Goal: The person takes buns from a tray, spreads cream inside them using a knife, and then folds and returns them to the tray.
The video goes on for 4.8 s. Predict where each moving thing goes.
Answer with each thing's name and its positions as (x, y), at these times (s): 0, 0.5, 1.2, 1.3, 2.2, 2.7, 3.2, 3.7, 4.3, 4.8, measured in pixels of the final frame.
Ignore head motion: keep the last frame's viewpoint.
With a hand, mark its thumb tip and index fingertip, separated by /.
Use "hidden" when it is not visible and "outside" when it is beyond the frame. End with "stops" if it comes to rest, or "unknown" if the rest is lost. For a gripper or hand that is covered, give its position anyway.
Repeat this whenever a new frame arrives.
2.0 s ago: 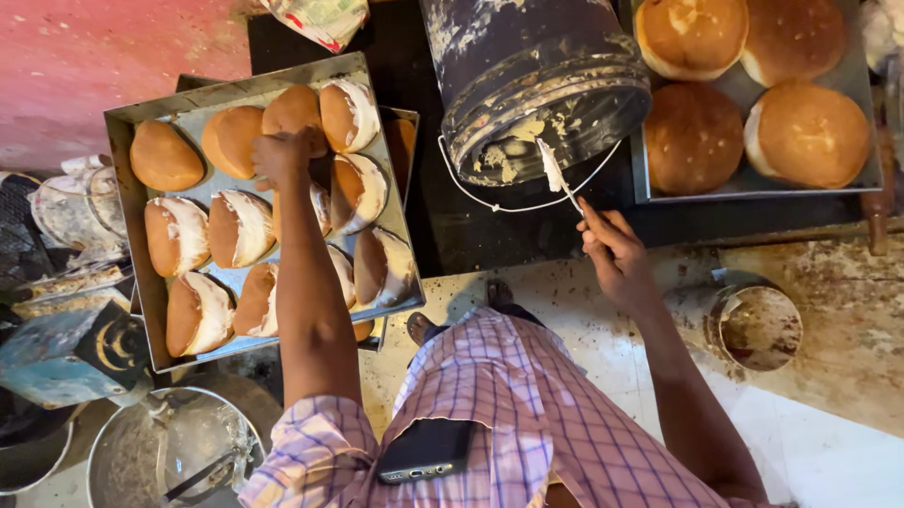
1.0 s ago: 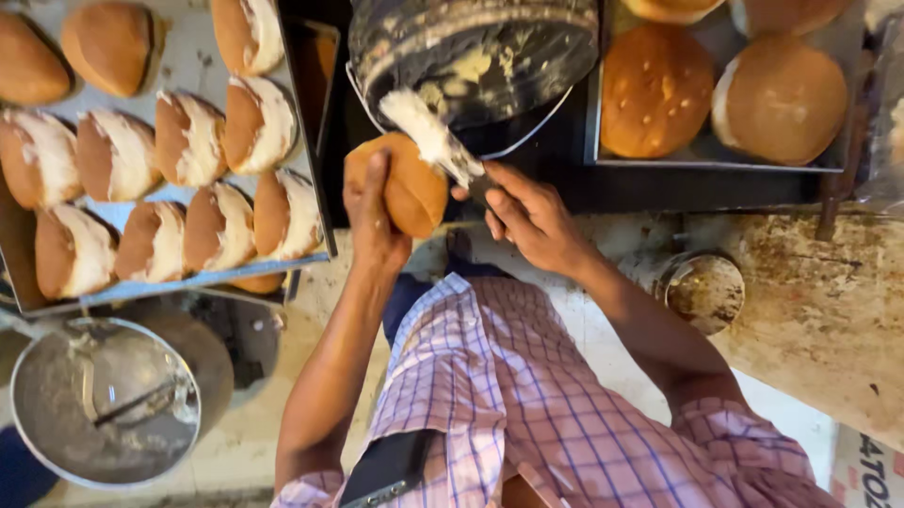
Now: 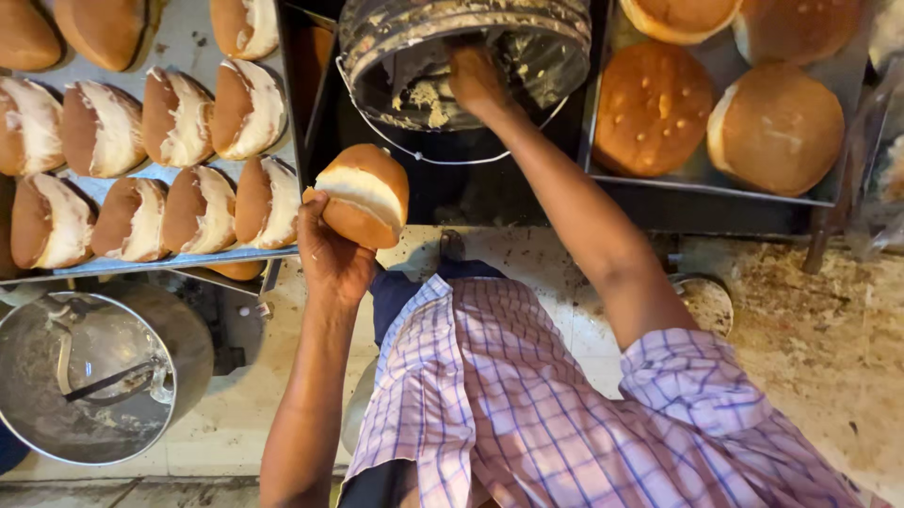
long cream-smeared knife: (472, 129) (466, 105) (462, 174) (454, 172) (525, 200) (488, 148) (477, 55) (515, 146) (422, 183) (364, 173)
golden half-round bun: (362, 195) (347, 185) (346, 176) (354, 174) (348, 156) (287, 149) (293, 142) (291, 186) (316, 219) (250, 240)
left hand: (317, 195)/(335, 178) (307, 183)/(327, 167) (312, 180)/(324, 159) (317, 177)/(335, 155) (303, 162)/(316, 142) (217, 175)/(258, 127) (258, 152)/(270, 129) (234, 183)/(264, 154) (274, 211)/(306, 169) (205, 233)/(246, 193)
right hand: (458, 66)/(455, 73) (472, 124)/(463, 98) (474, 191)/(449, 159) (468, 203)/(436, 174) (483, 198)/(430, 161) (512, 188)/(492, 149) (498, 96)/(479, 57) (503, 140)/(488, 119) (429, 202)/(392, 177) (398, 198)/(357, 166)

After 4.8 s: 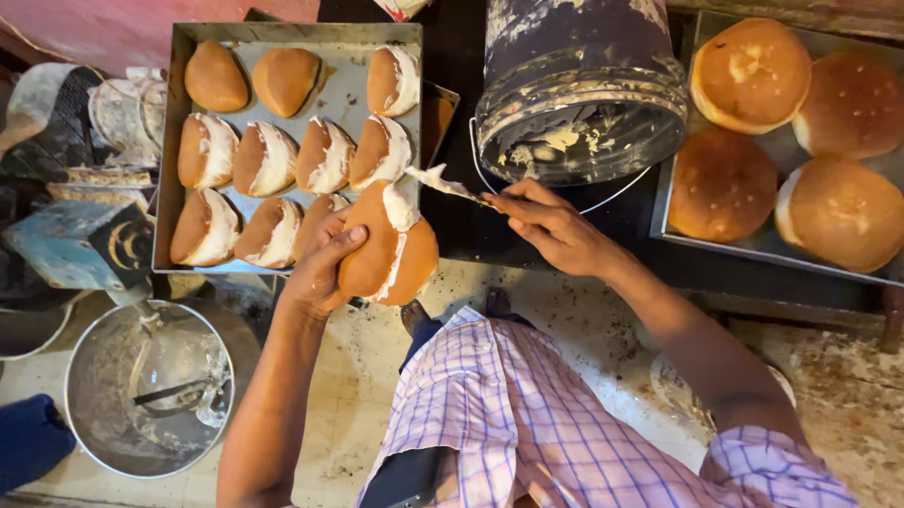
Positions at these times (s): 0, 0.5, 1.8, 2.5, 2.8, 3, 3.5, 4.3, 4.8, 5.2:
long cream-smeared knife: (487, 202) (502, 215) (503, 219) (463, 195) (475, 186) (446, 177) (491, 206) (451, 183) (471, 208) (490, 234)
golden half-round bun: (387, 244) (371, 230) (348, 164) (383, 221) (374, 222) (380, 211) (360, 191) (339, 189) (320, 107) (330, 94)
left hand: (361, 231)/(387, 207) (349, 209)/(374, 196) (317, 168)/(321, 137) (349, 214)/(373, 163) (341, 216)/(362, 162) (350, 208)/(365, 156) (343, 180)/(335, 150) (314, 182)/(311, 140) (314, 94)/(294, 80) (259, 61)/(235, 54)
right hand: (511, 227)/(484, 195) (503, 230)/(458, 215) (502, 241)/(489, 205) (469, 216)/(447, 187) (489, 213)/(470, 178) (471, 203)/(443, 169) (500, 214)/(440, 210) (455, 200)/(418, 176) (489, 239)/(474, 203) (504, 269)/(497, 230)

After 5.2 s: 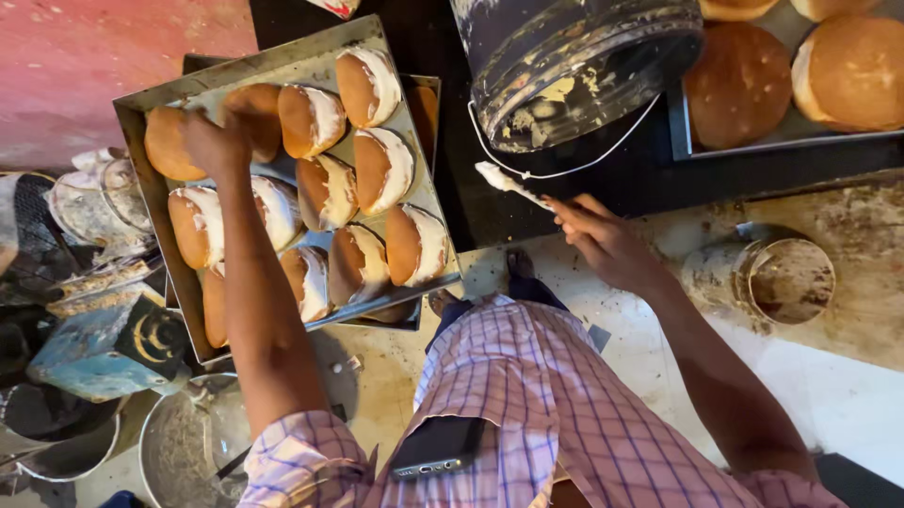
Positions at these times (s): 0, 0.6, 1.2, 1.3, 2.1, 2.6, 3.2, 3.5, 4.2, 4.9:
long cream-smeared knife: (542, 203) (612, 197) (627, 136) (635, 123) (599, 177) (633, 170) (640, 160) (603, 179) (604, 182) (620, 202)
golden half-round bun: (254, 119) (214, 108) (520, 188) (548, 198) (571, 212) (627, 188) (542, 193) (521, 168) (518, 132) (535, 158)
left hand: (230, 106)/(201, 107) (232, 150)/(163, 123) (467, 188)/(465, 178) (504, 195)/(495, 189) (547, 214)/(497, 213) (633, 207)/(570, 155) (519, 207)/(487, 201) (486, 190)/(447, 184) (478, 155)/(433, 150) (497, 187)/(470, 170)
right hand: (569, 233)/(548, 196) (622, 221)/(612, 189) (641, 161)/(633, 132) (636, 144)/(633, 120) (590, 180)/(572, 173) (618, 196)/(616, 199) (611, 130)/(606, 117) (568, 126)/(562, 105) (574, 126)/(560, 100) (604, 219)/(563, 181)

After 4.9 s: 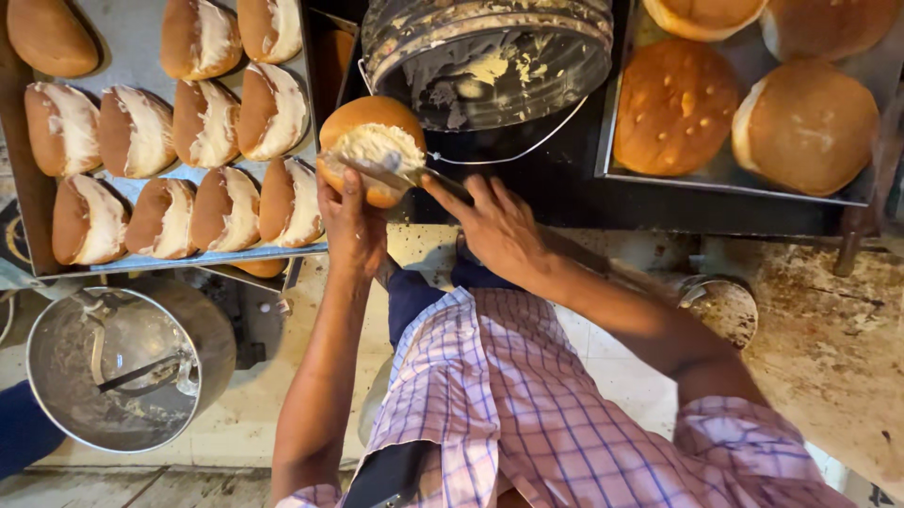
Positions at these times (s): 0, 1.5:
long cream-smeared knife: (487, 212) (512, 152)
golden half-round bun: (373, 150) (353, 154)
left hand: (347, 170)/(337, 143) (297, 159)/(330, 127)
right hand: (473, 226)/(428, 177) (527, 188)/(516, 150)

